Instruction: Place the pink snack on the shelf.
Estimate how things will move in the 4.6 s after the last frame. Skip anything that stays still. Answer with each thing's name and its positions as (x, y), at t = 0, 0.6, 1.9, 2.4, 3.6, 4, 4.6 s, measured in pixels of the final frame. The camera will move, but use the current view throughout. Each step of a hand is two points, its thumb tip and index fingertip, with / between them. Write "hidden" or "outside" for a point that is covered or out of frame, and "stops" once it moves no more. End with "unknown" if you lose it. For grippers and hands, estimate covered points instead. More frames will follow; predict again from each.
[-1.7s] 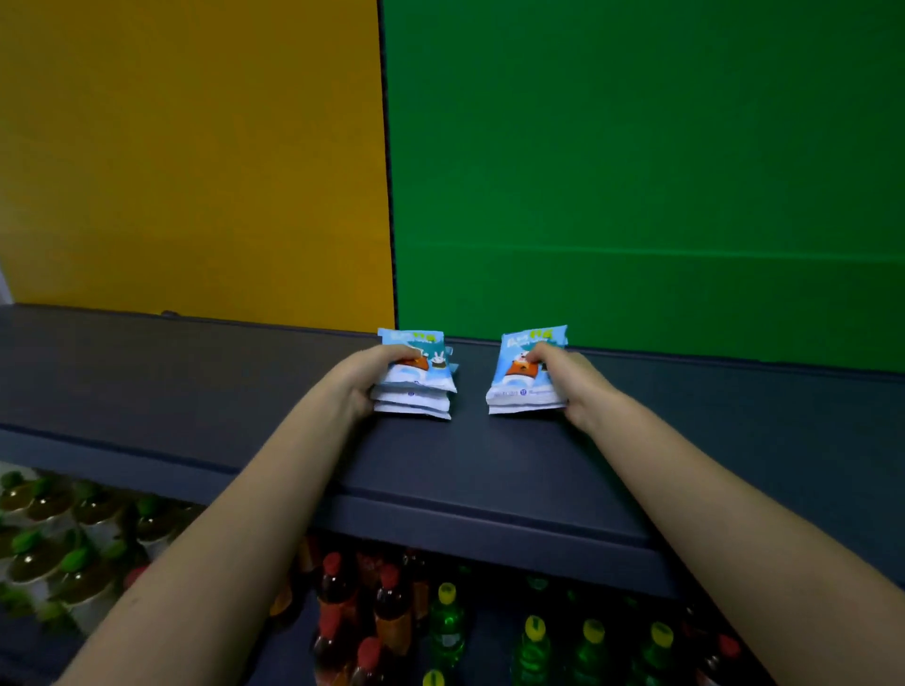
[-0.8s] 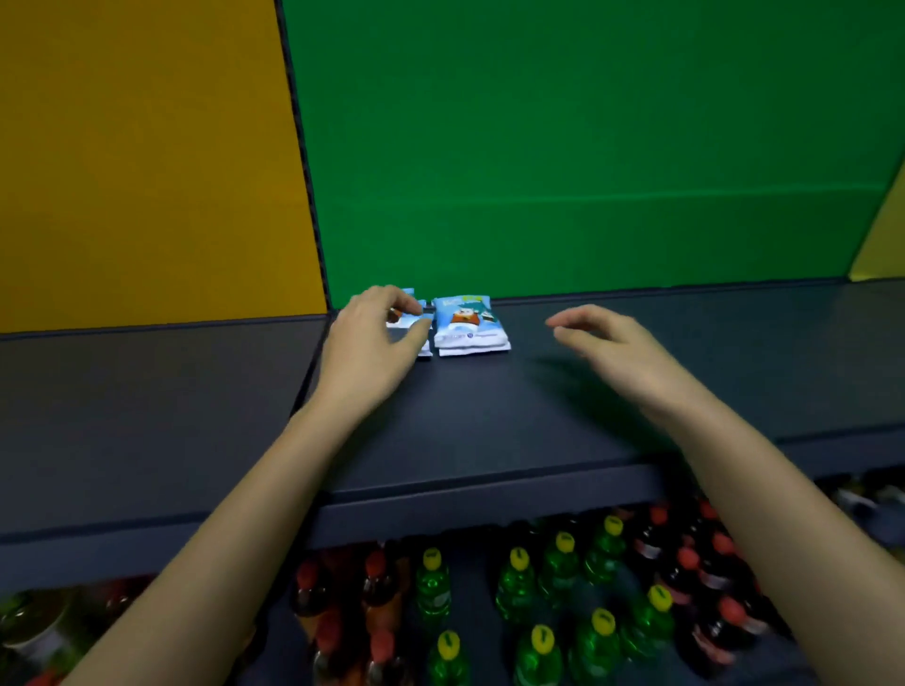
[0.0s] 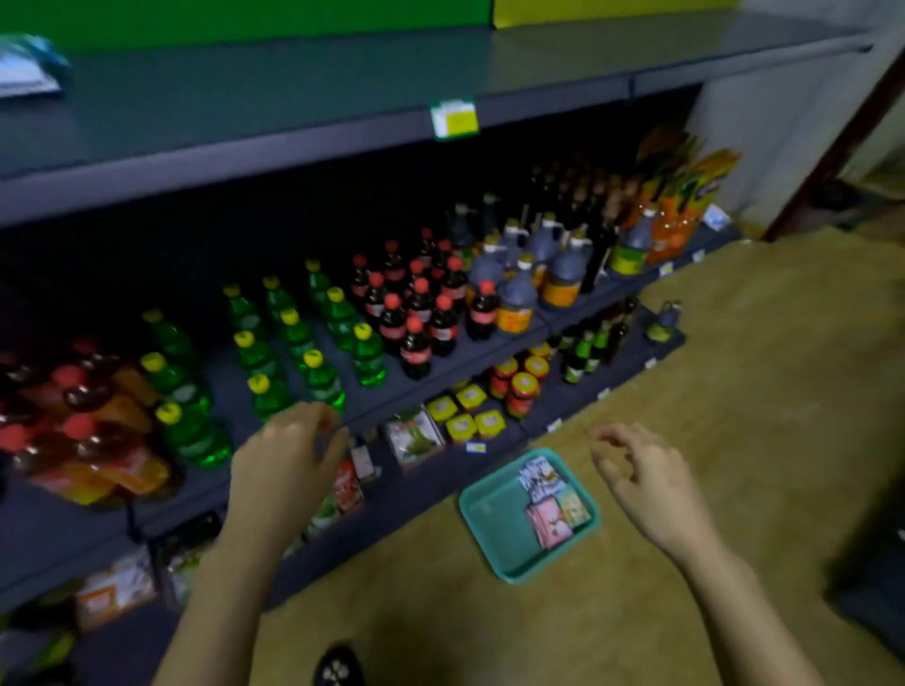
stack of pink snack packets: hidden hidden hidden hidden (516, 510) (511, 466) (510, 456)
stack of pink snack packets: (549, 522) (549, 522) (549, 518) (543, 524) (563, 490) (595, 416) (667, 323)
left hand: (345, 430)/(336, 426) (577, 506)/(568, 502) (512, 519)/(512, 519) (524, 531)/(528, 532) (532, 502)/(513, 496) (538, 452)/(505, 448) (564, 414)/(522, 425)
right hand: (593, 456)/(586, 439) (761, 508)/(745, 491) (545, 513)/(547, 498) (536, 523)/(542, 507) (553, 483)/(550, 476) (583, 410)/(581, 402) (649, 312)/(627, 300)

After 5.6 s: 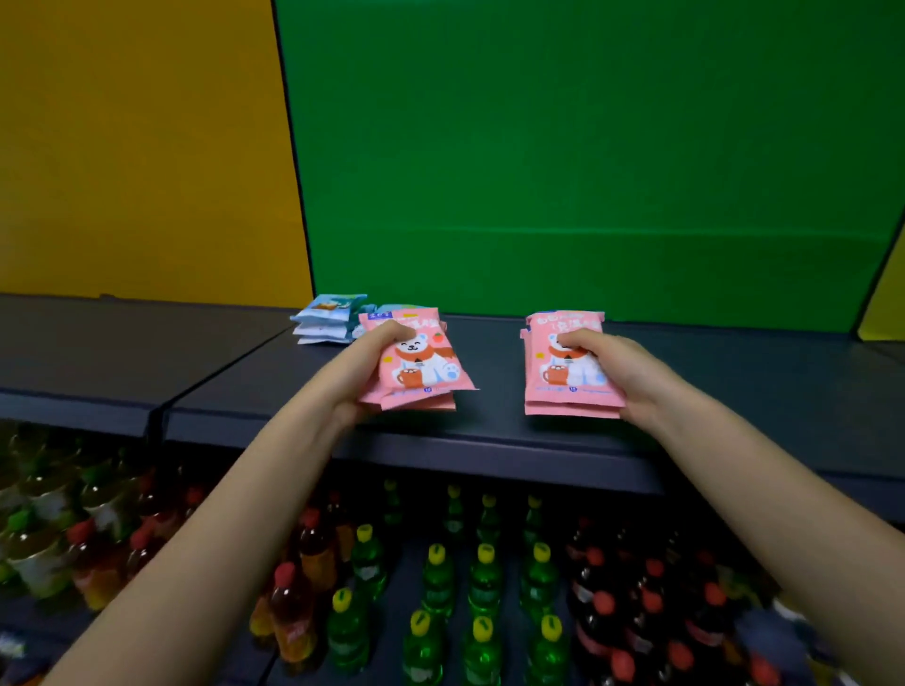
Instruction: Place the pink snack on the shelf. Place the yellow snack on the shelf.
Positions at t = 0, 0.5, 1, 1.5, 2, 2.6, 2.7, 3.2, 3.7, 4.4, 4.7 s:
stack of pink snack packets: (416, 359) (456, 321) (469, 326) (457, 327) stops
stack of pink snack packets: (568, 364) (523, 331) stops
left hand: (419, 339)/(426, 353) (463, 306)/(460, 314) (463, 301)/(438, 294) (427, 367)/(428, 368) (464, 656)/(457, 644) outside outside outside outside outside outside
right hand: (554, 343)/(549, 353) (515, 321)/(513, 321) (532, 316)/(553, 322) (589, 396)/(581, 388) outside outside outside outside outside outside outside

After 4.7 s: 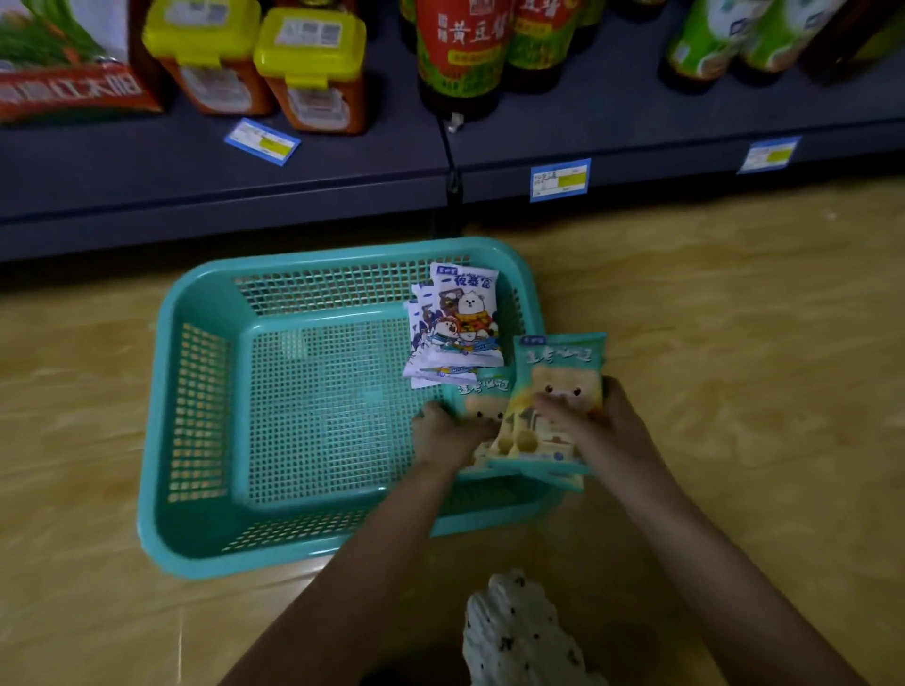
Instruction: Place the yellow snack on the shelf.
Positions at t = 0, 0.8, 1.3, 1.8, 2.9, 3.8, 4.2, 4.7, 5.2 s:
stack of yellow snack packets: (481, 410) (504, 450) (428, 437) outside hidden hidden hidden hidden hidden
stack of yellow snack packets: (553, 406) (578, 396) (571, 379) hidden hidden hidden hidden hidden hidden
left hand: (511, 421)/(461, 413) (529, 440)/(495, 431) (463, 452)/(451, 437) unknown
right hand: (532, 395)/(559, 384) (561, 378)/(571, 374) (554, 377)/(566, 349) unknown

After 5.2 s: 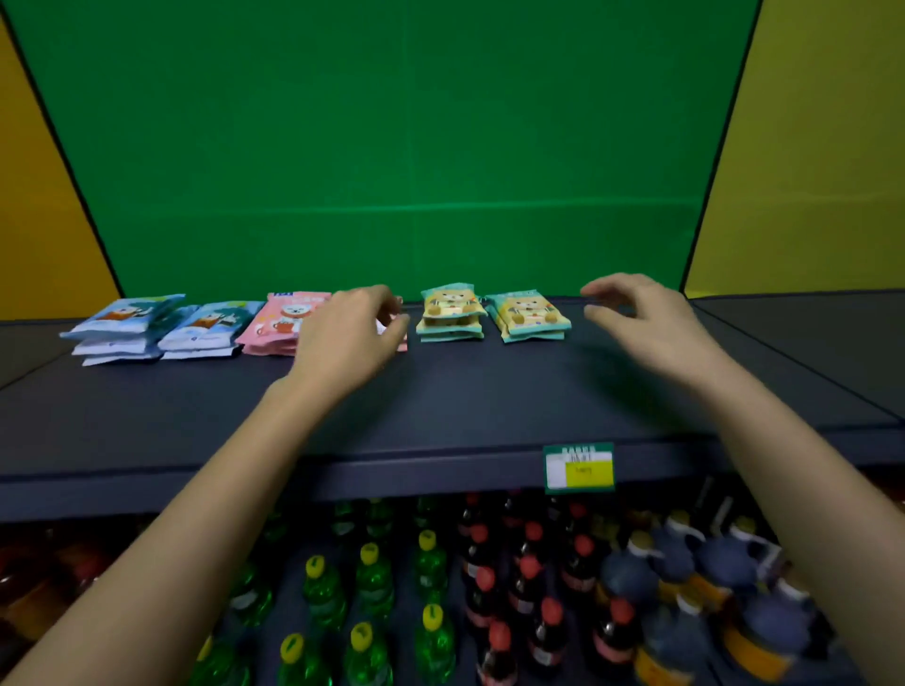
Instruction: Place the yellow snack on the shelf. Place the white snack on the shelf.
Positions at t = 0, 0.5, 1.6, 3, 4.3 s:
left hand: (403, 312)/(395, 313) outside outside outside outside
right hand: (584, 304)/(579, 289) outside outside outside outside

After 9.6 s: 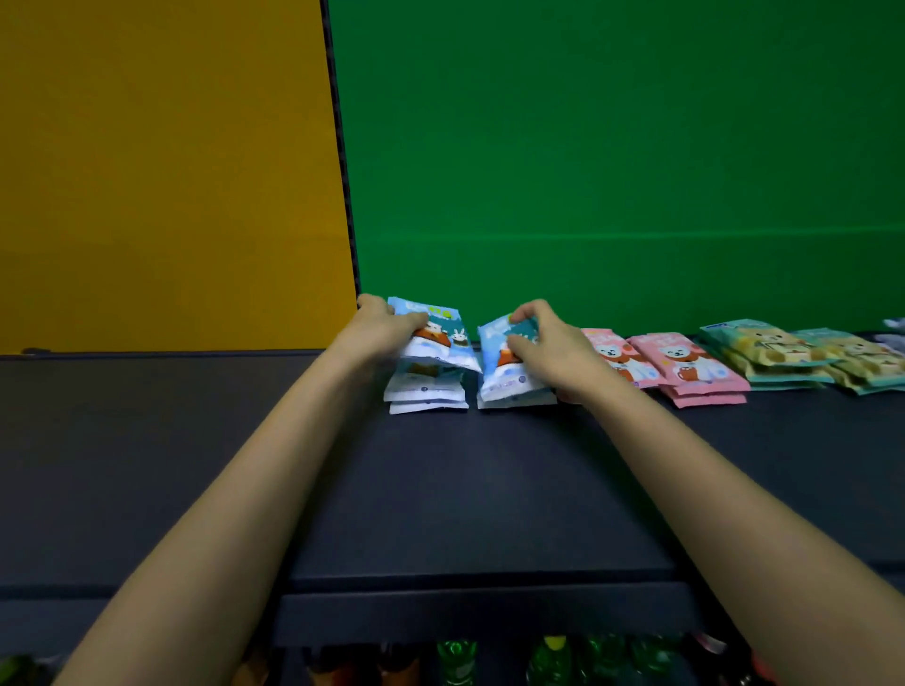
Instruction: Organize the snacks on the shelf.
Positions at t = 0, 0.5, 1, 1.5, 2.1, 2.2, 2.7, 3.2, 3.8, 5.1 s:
stack of pink snack packets: (617, 359) (617, 359) (617, 359) (617, 359) (767, 359) (842, 378) stops
stack of pink snack packets: (689, 366) (689, 366) (689, 366) (689, 366) (747, 365) (763, 363) outside stops
blue snack packet: (433, 335) (433, 473) (439, 464) (497, 464) stops
blue snack packet: (509, 356) (530, 474) (516, 466) (571, 464) stops
pink snack packet: hidden hidden hidden hidden hidden (589, 362) (574, 352) (602, 347) (621, 464) (615, 469)
pink snack packet: hidden hidden hidden hidden hidden hidden (648, 355) (749, 390) (734, 459) (745, 463)
left hand: (429, 310)/(387, 310) (428, 433)/(392, 425) (426, 422)/(399, 401) (595, 330)/(562, 330) (634, 350)/(559, 338) (629, 346)/(577, 350) (606, 332)/(561, 348) (615, 314)/(621, 333) (644, 417)/(596, 394) (615, 327)/(595, 312)
right hand: (509, 334)/(511, 318) (531, 437)/(538, 410) (523, 431)/(517, 400) (704, 343)/(698, 339) (651, 362)/(685, 332) (648, 361)/(685, 331) (664, 338)/(686, 311) (777, 364)/(757, 323) (771, 427)/(744, 384) (728, 344)/(713, 335)

